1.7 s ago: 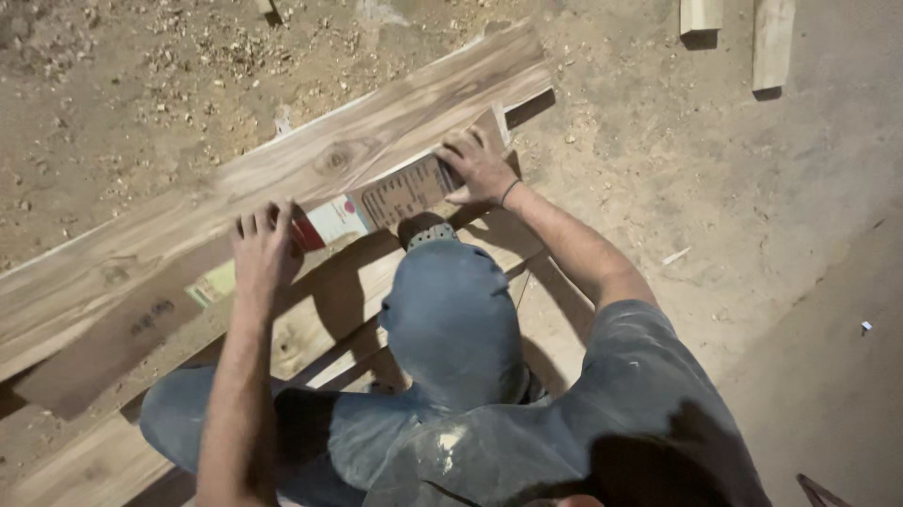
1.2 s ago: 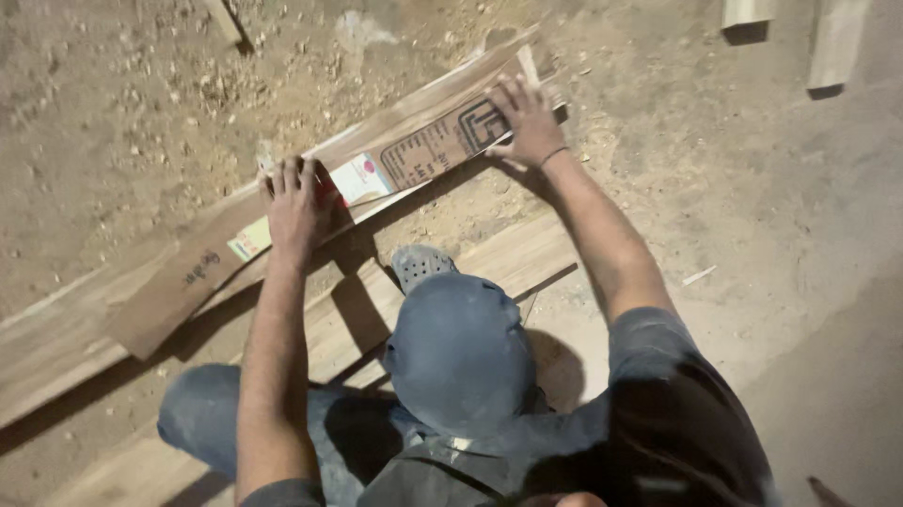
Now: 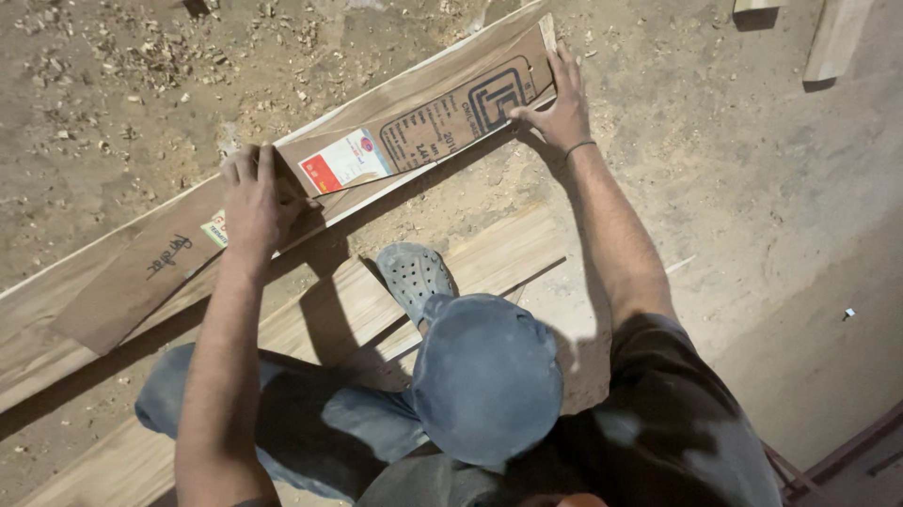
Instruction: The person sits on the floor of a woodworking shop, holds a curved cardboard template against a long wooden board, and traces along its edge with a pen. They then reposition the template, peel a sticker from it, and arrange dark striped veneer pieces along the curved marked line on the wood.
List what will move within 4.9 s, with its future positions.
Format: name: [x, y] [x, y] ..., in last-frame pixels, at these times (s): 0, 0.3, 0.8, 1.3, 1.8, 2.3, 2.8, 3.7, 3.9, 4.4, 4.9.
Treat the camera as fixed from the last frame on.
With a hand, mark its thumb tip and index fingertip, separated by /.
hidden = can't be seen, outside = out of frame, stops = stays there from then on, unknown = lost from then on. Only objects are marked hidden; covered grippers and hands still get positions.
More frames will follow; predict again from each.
curved brown cardboard template: [299, 176] [300, 177] [310, 178] [322, 168] [326, 161] [327, 166] [307, 175] stops
left hand: [298, 206]/[265, 140] [310, 207]/[267, 144] [302, 196]/[273, 144] [323, 190]/[253, 141] [320, 182]/[248, 138] [323, 183]/[251, 137] [325, 195]/[256, 150] [321, 197]/[254, 152] [326, 195]/[257, 150] [330, 193]/[259, 147] [317, 203]/[259, 154]
right hand: [506, 112]/[550, 37] [518, 74]/[557, 37] [522, 71]/[555, 36] [523, 61]/[550, 25] [521, 66]/[545, 11] [516, 63]/[535, 25] [525, 58]/[563, 20] [526, 68]/[557, 39] stops

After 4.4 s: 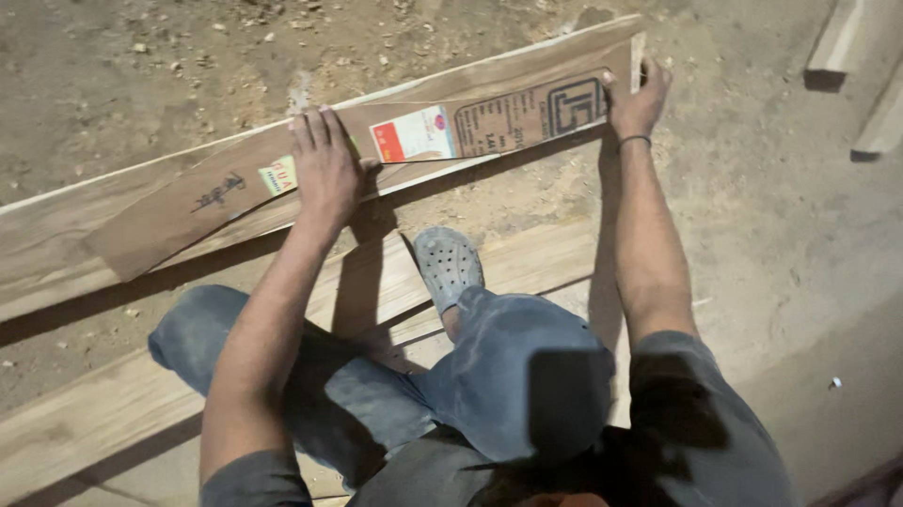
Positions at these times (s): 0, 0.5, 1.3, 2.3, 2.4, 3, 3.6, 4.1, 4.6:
left hand: [381, 163]/[322, 101] [365, 171]/[320, 108] [348, 163]/[319, 102] [374, 165]/[317, 102] [379, 162]/[321, 100] [372, 175]/[312, 115] [372, 175]/[311, 115] [366, 177]/[313, 121] [364, 179]/[310, 122]
right hand: [602, 67]/[644, 41] [602, 71]/[646, 46] [611, 73]/[636, 50] [603, 66]/[624, 40] [604, 71]/[619, 61] [612, 75]/[639, 50] [610, 74]/[641, 49] [610, 84]/[647, 42] [615, 94]/[638, 50]

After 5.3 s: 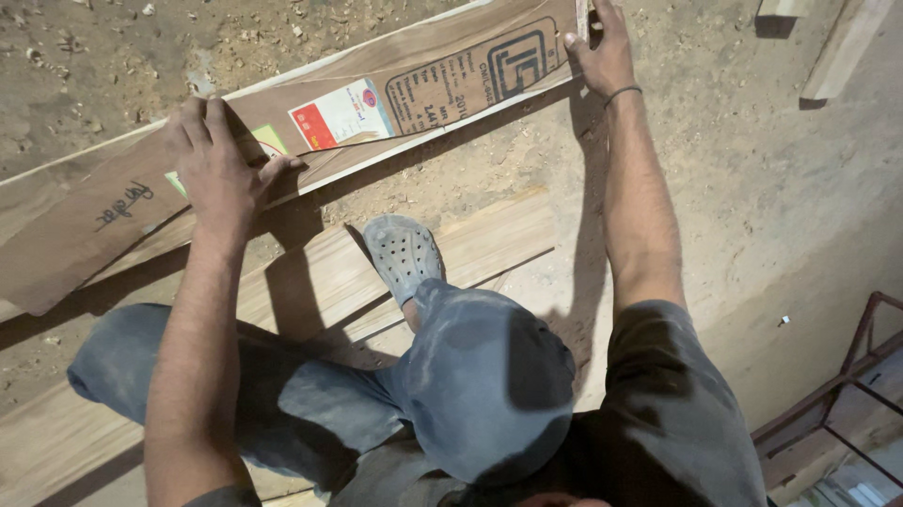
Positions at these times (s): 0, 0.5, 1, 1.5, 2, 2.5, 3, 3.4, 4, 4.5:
curved brown cardboard template: [289, 131] [290, 133] [289, 131] [290, 134] [292, 134] [297, 133] [300, 129] [309, 116] [310, 109] [311, 109]
left hand: [287, 162]/[211, 101] [294, 160]/[212, 96] [292, 156]/[213, 92] [264, 163]/[213, 100] [262, 162]/[217, 100] [262, 160]/[218, 89] [274, 158]/[223, 98] [270, 131]/[226, 89] [257, 121]/[222, 79] [262, 122]/[233, 80]
right hand: [565, 34]/outside [566, 14]/outside [565, 16]/outside [561, 14]/outside [569, 10]/outside [571, 12]/outside [573, 12]/outside [570, 9]/outside [544, 0]/outside [545, 7]/outside

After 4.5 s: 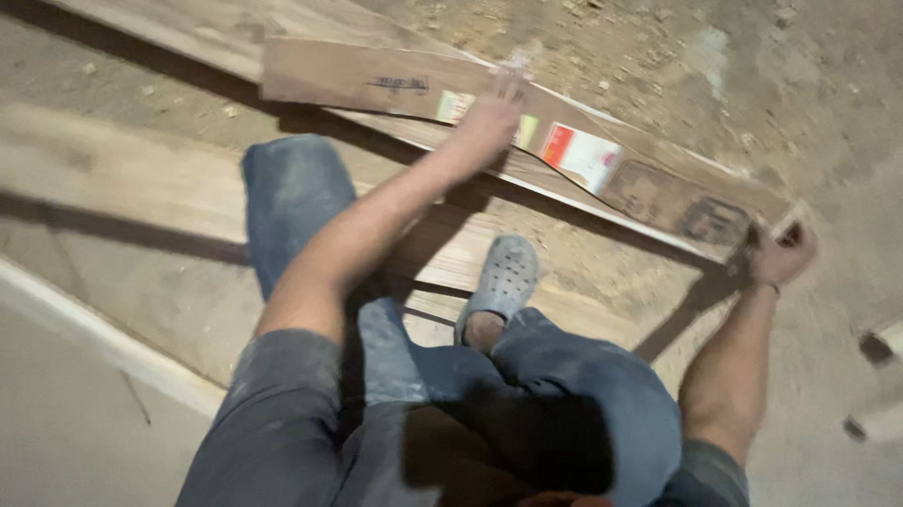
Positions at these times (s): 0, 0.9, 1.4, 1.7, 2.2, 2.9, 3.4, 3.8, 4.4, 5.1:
left hand: [518, 117]/[532, 79] [495, 147]/[519, 83] [492, 147]/[519, 85] [501, 115]/[522, 75] [510, 105]/[522, 82] [506, 116]/[521, 89] [486, 145]/[515, 87] [482, 146]/[511, 90] [490, 151]/[517, 88] [506, 122]/[518, 85]
right hand: [750, 212]/[782, 222] [750, 227]/[811, 208] [746, 226]/[804, 208] [746, 222]/[802, 206] [747, 215]/[800, 197] [749, 224]/[815, 203] [748, 229]/[797, 221] [748, 233]/[787, 233] [755, 230]/[793, 230] [756, 216]/[790, 217]

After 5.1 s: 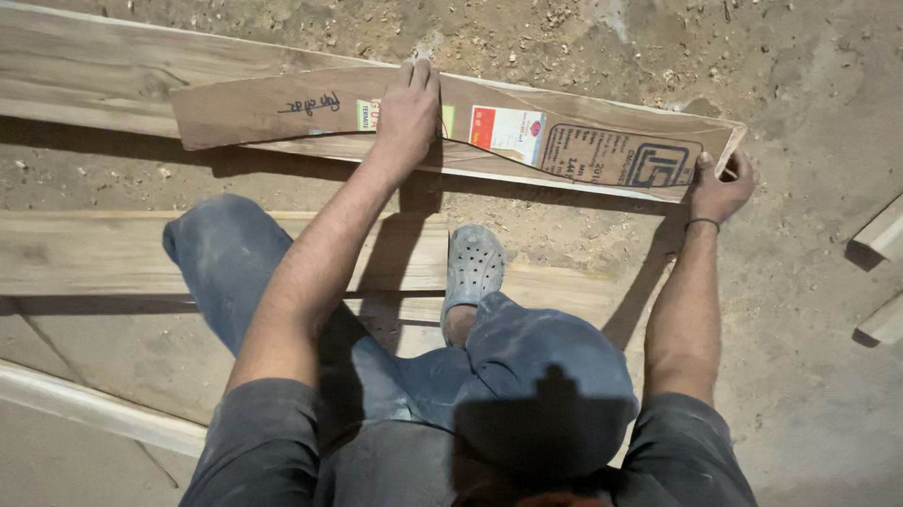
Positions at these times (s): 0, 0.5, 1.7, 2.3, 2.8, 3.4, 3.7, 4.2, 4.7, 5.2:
blue pen: hidden hidden hidden hidden hidden outside [258, 15] [236, 60] [254, 65] [408, 58]
left hand: [429, 111]/[430, 72] [463, 131]/[436, 77] [468, 123]/[370, 79] [467, 119]/[387, 73] [475, 117]/[401, 72] [472, 119]/[385, 67] [471, 119]/[390, 69] [472, 124]/[393, 87] [472, 123]/[399, 95] [446, 118]/[391, 71]
right hand: [702, 145]/[735, 138] [705, 155]/[733, 147] [740, 93]/[779, 87] unknown

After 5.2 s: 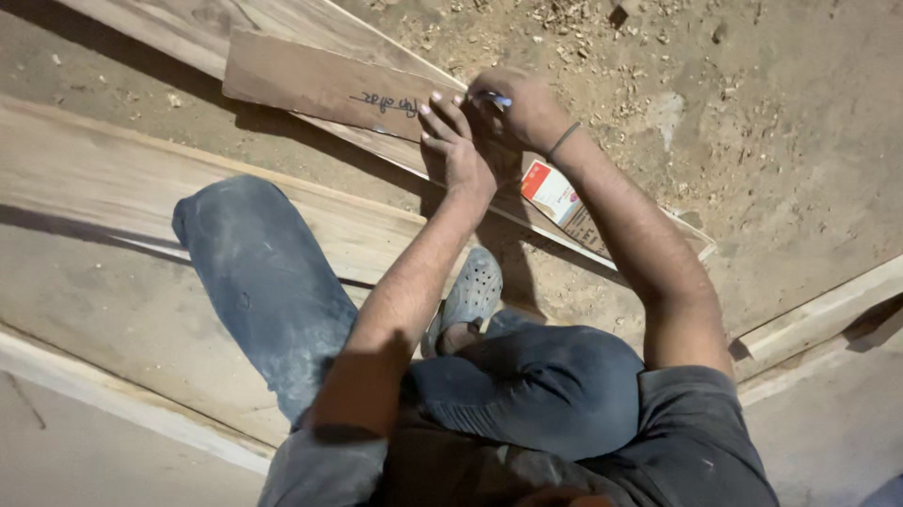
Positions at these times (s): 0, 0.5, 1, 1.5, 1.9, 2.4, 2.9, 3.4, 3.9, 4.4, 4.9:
blue pen: [492, 99] [481, 91] [563, 158] [605, 210] [630, 233] [683, 253] [719, 261] [717, 278] [724, 263] [640, 235] [552, 159]
left hand: [491, 152]/[461, 93] [478, 156]/[451, 98] [511, 175]/[448, 100] [508, 178]/[438, 103] [507, 179]/[438, 101] [504, 176]/[438, 102] [502, 176]/[436, 101] [507, 177]/[439, 100] [504, 175]/[440, 99] [508, 176]/[444, 101] [476, 135]/[442, 78]
right hand: [485, 107]/[475, 90] [469, 100]/[464, 86] [547, 156]/[548, 147] [593, 204]/[595, 197] [620, 225]/[626, 224] [671, 243]/[674, 244] [713, 248]/[716, 249] [716, 264]/[718, 262] [722, 249]/[720, 250] [632, 224]/[628, 224] [529, 153]/[521, 146]

